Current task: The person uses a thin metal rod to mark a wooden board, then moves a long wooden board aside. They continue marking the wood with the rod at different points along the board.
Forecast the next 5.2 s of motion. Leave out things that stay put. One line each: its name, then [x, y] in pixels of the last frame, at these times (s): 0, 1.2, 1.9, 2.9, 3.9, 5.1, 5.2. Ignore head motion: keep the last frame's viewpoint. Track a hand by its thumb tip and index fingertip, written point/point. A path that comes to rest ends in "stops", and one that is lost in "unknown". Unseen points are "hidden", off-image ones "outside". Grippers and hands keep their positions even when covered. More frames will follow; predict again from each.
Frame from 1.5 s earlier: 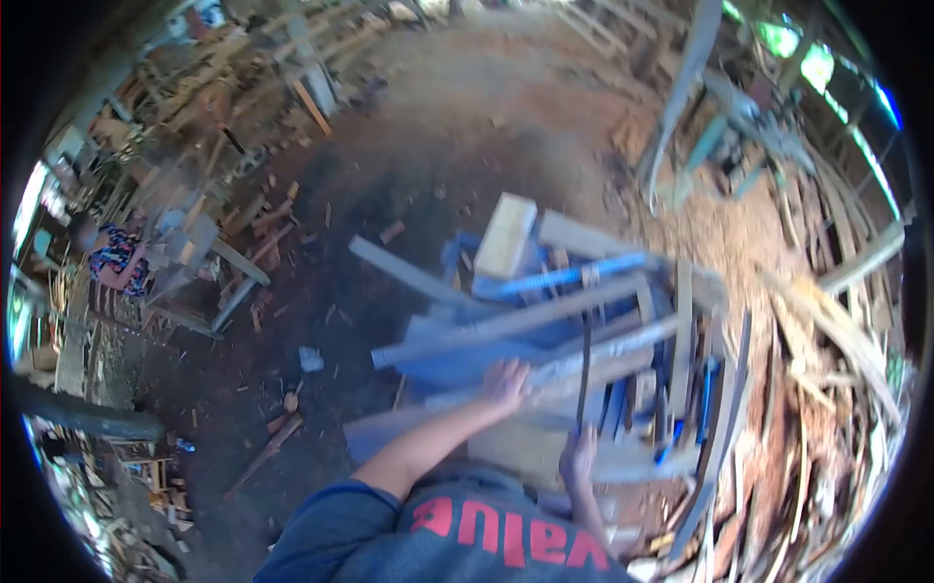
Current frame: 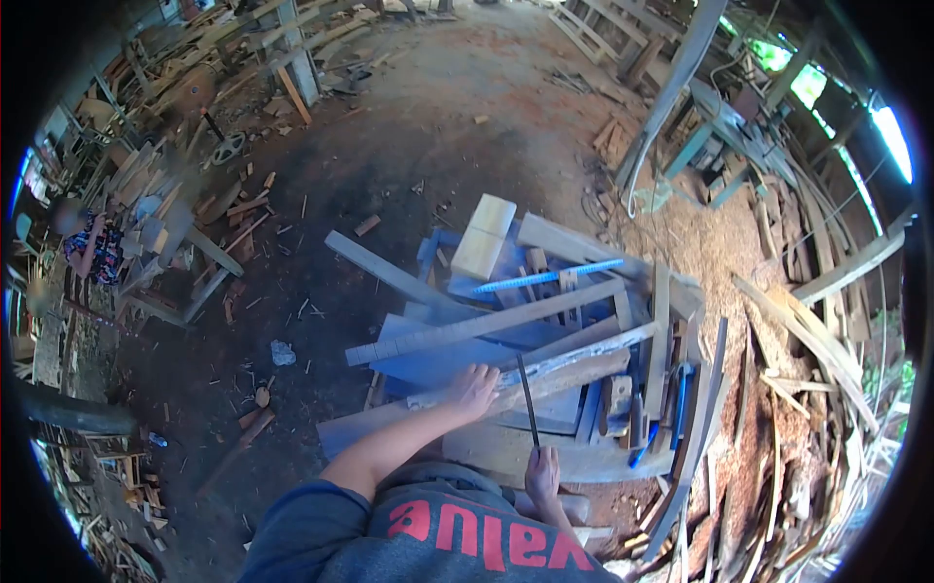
thin metal rod-like blade: [528, 401] [532, 381] [510, 388] [493, 368] [491, 360] [520, 387] [502, 379]
left hand: [494, 393]/[493, 376] [495, 398]/[495, 377] [490, 398]/[490, 384] [485, 399]/[488, 384] [488, 398]/[483, 383] [464, 403]/[458, 386] [466, 406]/[462, 388]
right hand: [535, 453]/[538, 454] [530, 434]/[533, 435] [518, 439]/[524, 439] [512, 421]/[517, 424] [506, 414]/[511, 415] [525, 445]/[528, 443] [515, 439]/[519, 437]

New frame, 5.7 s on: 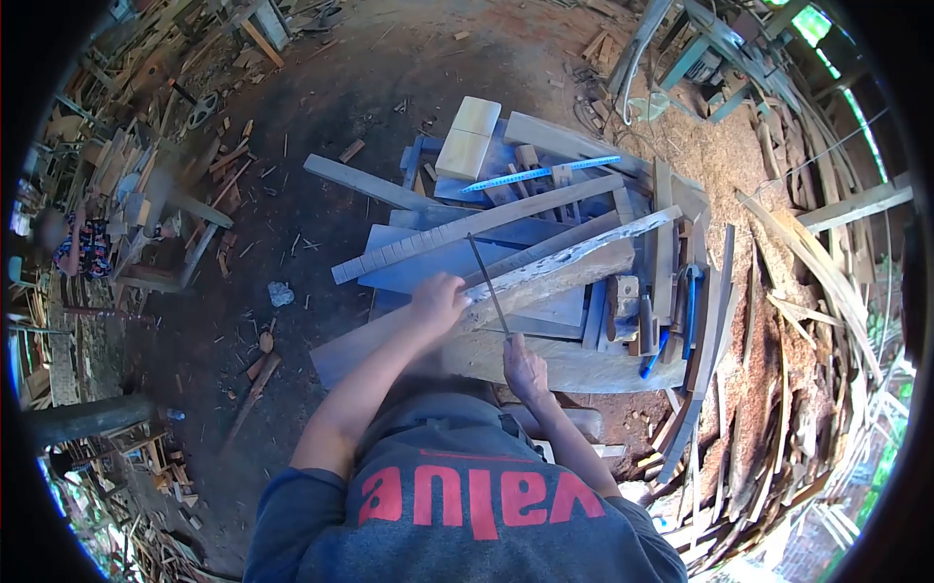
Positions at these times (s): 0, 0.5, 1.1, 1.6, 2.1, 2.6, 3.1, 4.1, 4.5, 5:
thin metal rod-like blade: [487, 284] [475, 255] [485, 282] [491, 293] [490, 294] [489, 292] [485, 283] [484, 267] [485, 285] [485, 276]
right hand: [506, 347]/[515, 345] [494, 316]/[501, 315] [507, 345]/[514, 342] [512, 350]/[519, 349] [512, 353]/[520, 350] [512, 352]/[518, 351] [506, 345]/[511, 342] [498, 325]/[504, 324] [505, 337]/[511, 336] [500, 335]/[505, 333]

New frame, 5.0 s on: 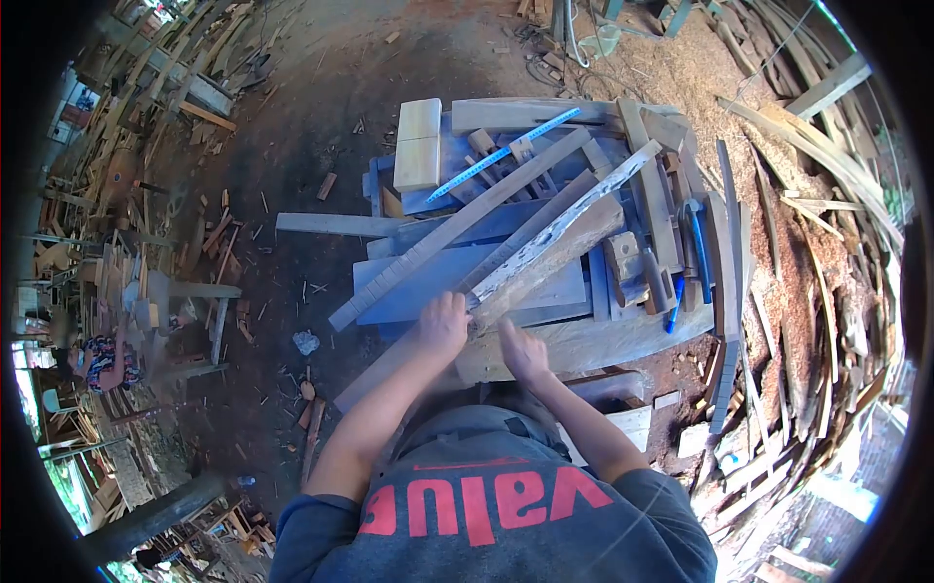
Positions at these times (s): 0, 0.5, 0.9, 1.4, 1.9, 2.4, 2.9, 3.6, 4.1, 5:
thin metal rod-like blade: [470, 283] [461, 277] [532, 347] [480, 292] [468, 285] [466, 279] [460, 278] [466, 284] [476, 290] [473, 291]
right hand: [502, 337]/[507, 333] [497, 328]/[500, 321] [568, 393]/[573, 389] [516, 346]/[525, 345] [501, 332]/[504, 330] [499, 329]/[501, 325] [498, 323]/[498, 316] [506, 332]/[507, 329] [506, 337]/[512, 335] [501, 335]/[504, 328]

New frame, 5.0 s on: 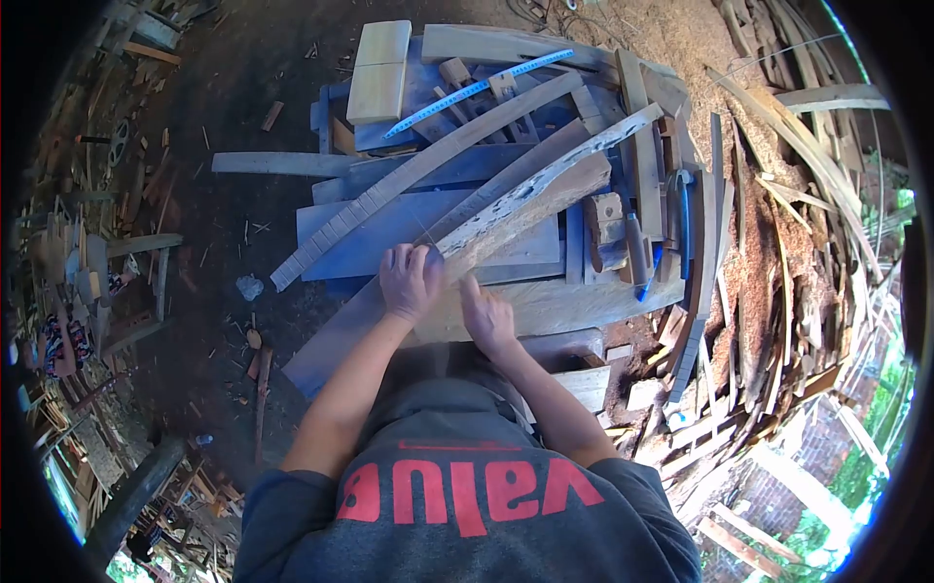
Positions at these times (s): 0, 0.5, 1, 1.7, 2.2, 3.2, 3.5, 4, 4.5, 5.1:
thin metal rod-like blade: [436, 246] [441, 252] [452, 216] [560, 248] [534, 257] [483, 246] [491, 260] [492, 283] [425, 258] [422, 255]
long wooden board with white speckled edge: [531, 187] [528, 187] [529, 188] [518, 199] [518, 199] [518, 199] [518, 199] [504, 209] [509, 203] [518, 195]
left hand: [435, 263]/[427, 248] [434, 265]/[426, 250] [437, 263]/[427, 252] outside unknown
right hand: [467, 298]/[471, 290] [476, 310]/[483, 309] [474, 292]/[483, 289] [549, 321]/[549, 323] [531, 330]/[532, 333] [488, 332]/[497, 331] [493, 343]/[503, 344] [493, 359]/[501, 360] [459, 326]/[471, 324] [446, 308]/[458, 306]

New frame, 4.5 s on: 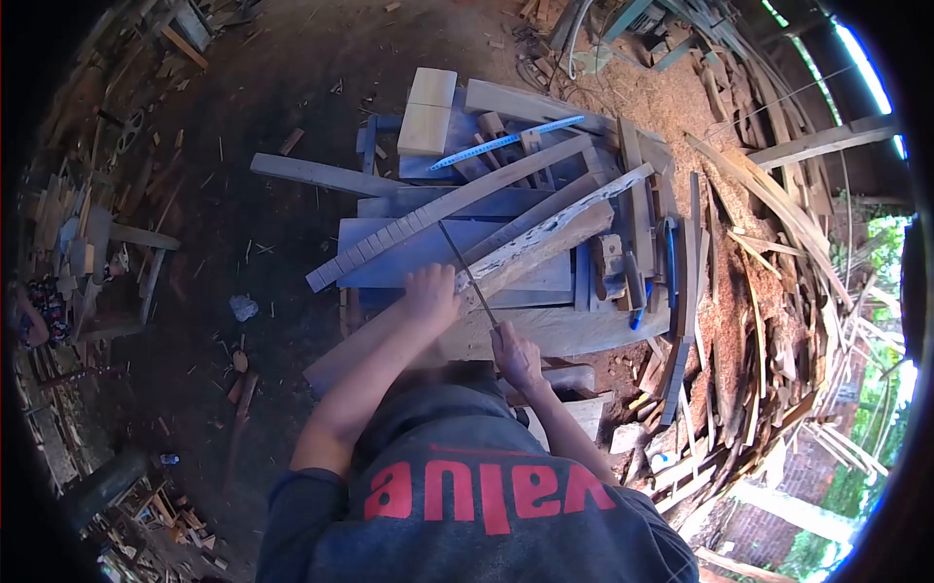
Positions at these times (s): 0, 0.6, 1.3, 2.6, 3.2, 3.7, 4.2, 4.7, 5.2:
thin metal rod-like blade: [467, 273] [464, 270] [475, 290] [467, 287] [464, 277] [458, 264] [513, 362] [524, 298] [478, 267]
long wooden board with white speckled edge: [539, 233] [544, 228] [545, 229] [544, 230] [541, 230] [541, 229] [536, 233] [461, 283] [454, 285]
left hand: [460, 298]/[451, 272] [459, 292]/[454, 279] [456, 290]/[453, 280] [460, 293]/[453, 280] [460, 294]/[451, 281] [459, 295]/[453, 281] [459, 296]/[451, 281] [342, 371]/[334, 344] [468, 296]/[463, 268]
right hand: [494, 334]/[503, 334] [482, 319]/[491, 319] [501, 340]/[504, 334] [493, 337]/[498, 333] [491, 335]/[498, 332] [484, 315]/[491, 314] [530, 411]/[536, 406] [527, 361]/[533, 357] [496, 331]/[503, 330]

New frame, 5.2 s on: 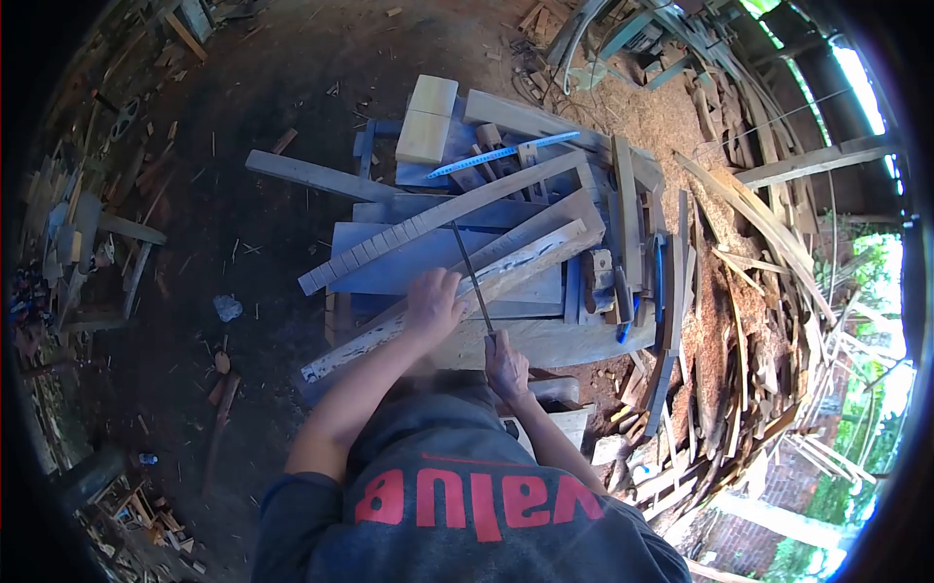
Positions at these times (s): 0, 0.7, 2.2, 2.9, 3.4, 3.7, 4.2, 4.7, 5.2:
thin metal rod-like blade: [473, 277] [469, 278] [486, 243] [492, 272] [488, 263] [480, 246] [485, 260] [491, 271] [491, 266]
long wooden board with white speckled edge: [448, 294] [454, 289] [464, 277] [473, 271] stops
left hand: [463, 305]/[459, 278] [462, 283]/[453, 278] [483, 270]/[473, 260] stops
right hand: [488, 341]/[495, 340] [492, 339]/[500, 336] [507, 299]/[517, 301] [515, 326]/[523, 327] [512, 325]/[516, 319] [506, 308]/[510, 304] [510, 319]/[517, 316] [512, 325]/[520, 326] [518, 325]/[523, 322]

